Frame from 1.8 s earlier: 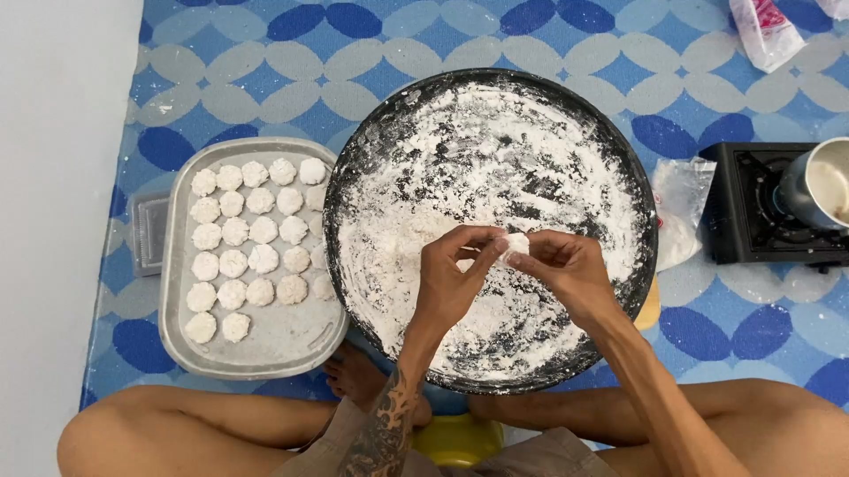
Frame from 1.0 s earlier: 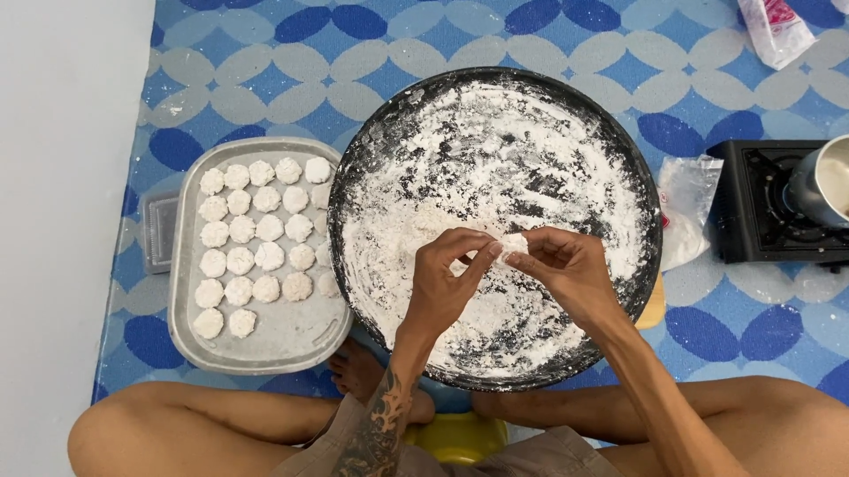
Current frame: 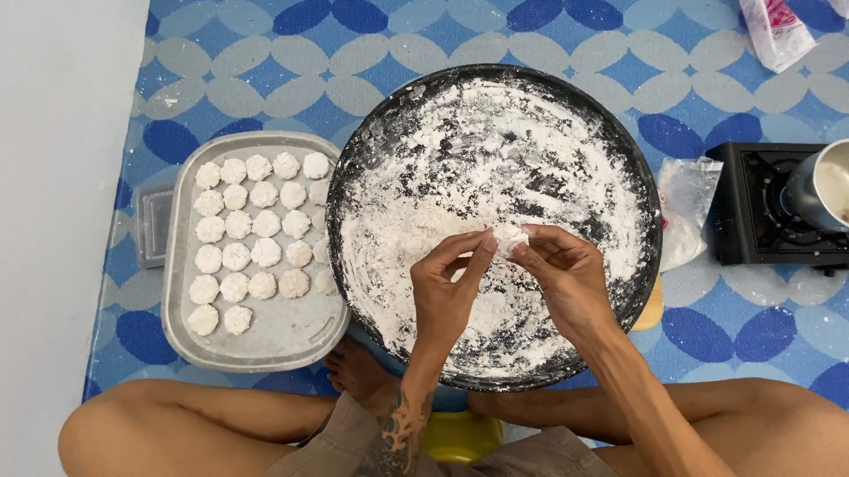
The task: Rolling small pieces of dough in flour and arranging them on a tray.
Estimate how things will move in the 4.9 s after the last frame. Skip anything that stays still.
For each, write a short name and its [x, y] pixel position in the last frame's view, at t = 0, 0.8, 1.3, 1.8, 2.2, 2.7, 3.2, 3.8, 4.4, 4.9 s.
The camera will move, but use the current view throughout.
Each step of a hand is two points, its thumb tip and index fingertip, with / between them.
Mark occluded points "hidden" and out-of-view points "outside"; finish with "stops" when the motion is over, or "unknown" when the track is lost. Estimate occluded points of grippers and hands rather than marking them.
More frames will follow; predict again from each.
small floured dough piece: [508, 238] [501, 244] [502, 244] [500, 238] [502, 239] [506, 236] [479, 230] [257, 311] [257, 320] [255, 319]
left hand: [496, 246]/[494, 235] [494, 256]/[487, 242] [504, 261]/[496, 230] [494, 251]/[485, 229] [496, 251]/[486, 231] [506, 250]/[497, 229] [450, 242]/[447, 216] [224, 332]/[213, 316] [228, 333]/[211, 314] [222, 323]/[210, 304]
right hand: [515, 251]/[519, 227] [505, 257]/[509, 236] [499, 257]/[506, 235] [499, 254]/[503, 236] [500, 250]/[503, 245] [508, 242]/[510, 234] [483, 230]/[485, 220] [249, 317]/[253, 296] [251, 336]/[252, 308] [268, 311]/[263, 287]

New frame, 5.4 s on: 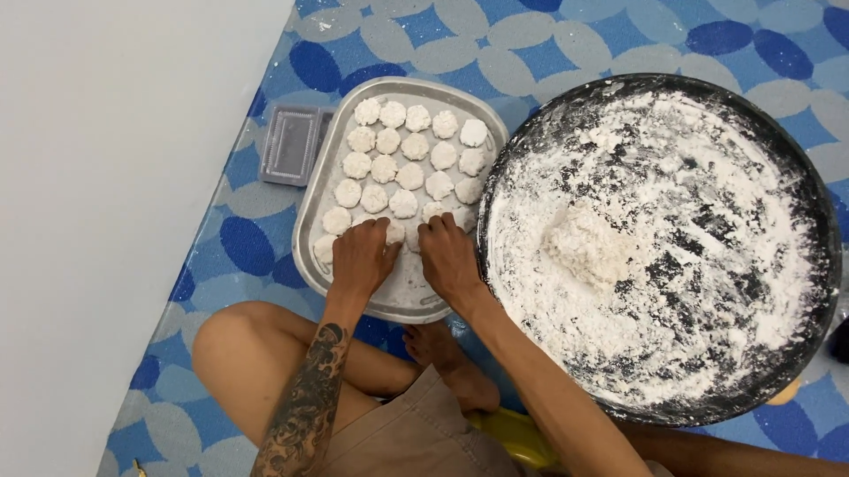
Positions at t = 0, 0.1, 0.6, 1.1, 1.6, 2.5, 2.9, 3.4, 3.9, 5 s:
small floured dough piece: hidden hidden hidden hidden hidden [662, 251] [717, 251] [672, 276] [675, 296] [678, 292]
left hand: [394, 247]/[386, 234] [395, 246]/[387, 230] [527, 222]/[523, 199] [606, 264]/[590, 204] [606, 272]/[592, 212] [613, 274]/[614, 244] [653, 262]/[654, 220] [670, 283]/[667, 267] [676, 302]/[665, 285] [668, 298]/[666, 281]
right hand: [429, 254]/[428, 241] [428, 254]/[428, 239] [594, 222]/[603, 202] [626, 257]/[632, 244] [625, 259]/[633, 247] [656, 258]/[655, 247] [722, 256]/[711, 239] [673, 292]/[671, 268] [673, 307]/[670, 286] [666, 313]/[670, 278]

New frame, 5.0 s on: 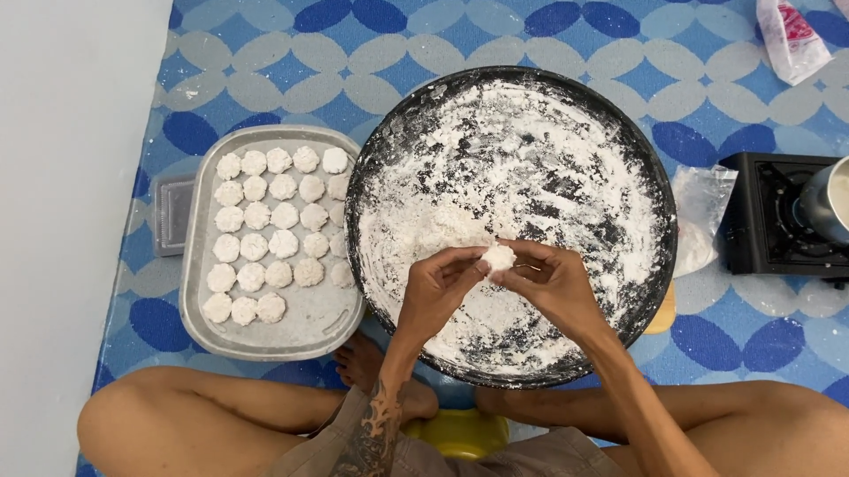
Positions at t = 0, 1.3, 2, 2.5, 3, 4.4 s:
small floured dough piece: [499, 258] [500, 256] [518, 238] [571, 202] [560, 203] [588, 179]
left hand: [487, 267]/[487, 251] [490, 262]/[487, 245] [485, 249]/[480, 225] [457, 243]/[455, 221] stops
right hand: [495, 280]/[495, 248] [496, 272]/[501, 244] [516, 254]/[523, 229] [568, 212]/[571, 194] [560, 210]/[555, 201] [578, 185]/[578, 167]

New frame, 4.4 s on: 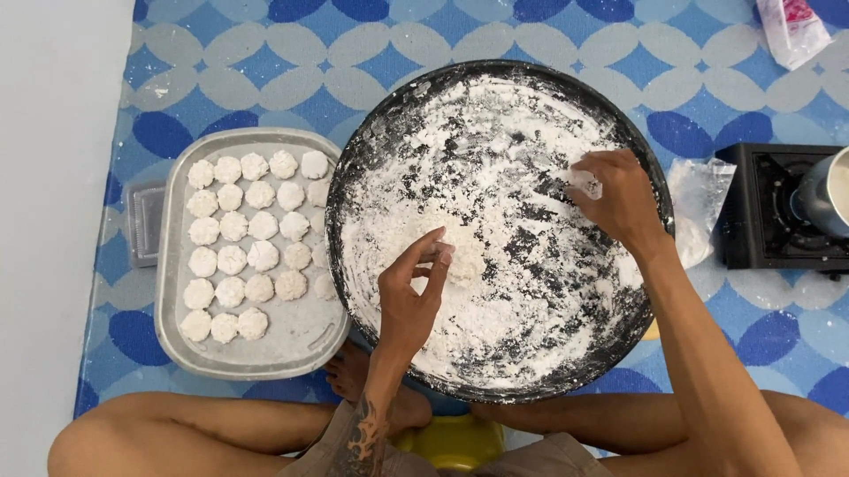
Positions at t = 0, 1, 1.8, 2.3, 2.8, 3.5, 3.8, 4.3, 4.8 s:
small floured dough piece: [582, 182] [549, 215] [527, 241] [509, 275] [419, 251] [447, 245] [451, 245] [468, 262] [467, 288]
left hand: [446, 257]/[444, 231] [445, 256]/[443, 229] [476, 262]/[476, 233] [509, 289]/[504, 264] [418, 258]/[414, 236] [446, 256]/[441, 235] [451, 256]/[446, 239] [465, 274]/[462, 250] [464, 292]/[466, 272]
right hand: [573, 187]/[572, 168] [547, 232]/[545, 212] [533, 251]/[535, 227] [517, 291]/[520, 263] [482, 250]/[479, 229] [462, 251]/[463, 232] [473, 240]/[472, 223] [490, 268]/[482, 248] [485, 299]/[477, 263]

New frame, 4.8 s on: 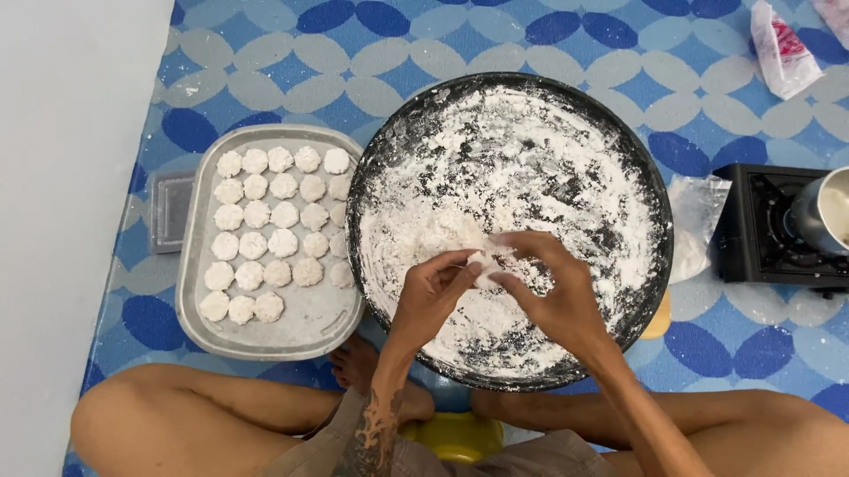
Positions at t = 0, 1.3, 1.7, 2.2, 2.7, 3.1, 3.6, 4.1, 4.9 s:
small floured dough piece: [483, 269] [506, 266] [504, 273] [511, 267] [509, 270] [507, 271] [502, 270] [511, 264] [505, 271]
left hand: [480, 272]/[481, 256] [504, 271]/[501, 258] [504, 269]/[505, 250] [506, 265]/[507, 254] [493, 263]/[502, 252] [505, 278]/[497, 262] [495, 265]/[498, 255] stops
right hand: [499, 279]/[495, 243] [504, 274]/[511, 261] [520, 278]/[514, 262] [513, 277]/[518, 259] [517, 277]/[520, 252] [506, 290]/[507, 264] [513, 283]/[512, 254] [510, 273]/[518, 251] [510, 280]/[511, 259]

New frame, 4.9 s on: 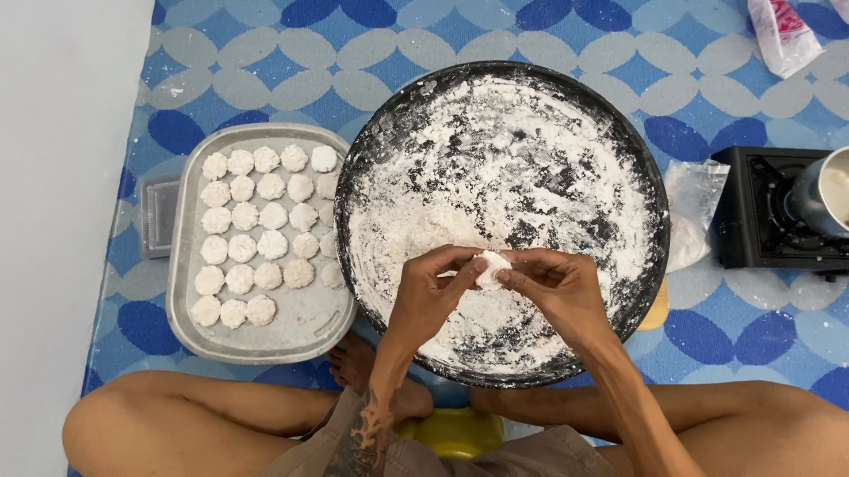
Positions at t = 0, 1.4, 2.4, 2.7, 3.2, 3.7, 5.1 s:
small floured dough piece: [492, 269] [498, 264] [495, 260] [495, 253] [488, 255] [488, 260] [475, 179]
left hand: [486, 263]/[489, 253] [487, 274]/[491, 251] [494, 270]/[485, 253] [484, 265]/[482, 239] [488, 270]/[477, 237] [490, 273]/[485, 248] [427, 246]/[423, 220]
right hand: [498, 277]/[498, 256] [503, 269]/[507, 252] [501, 264]/[499, 248] [507, 266]/[507, 249] [508, 266]/[506, 241] [504, 266]/[497, 252] [472, 190]/[474, 169]

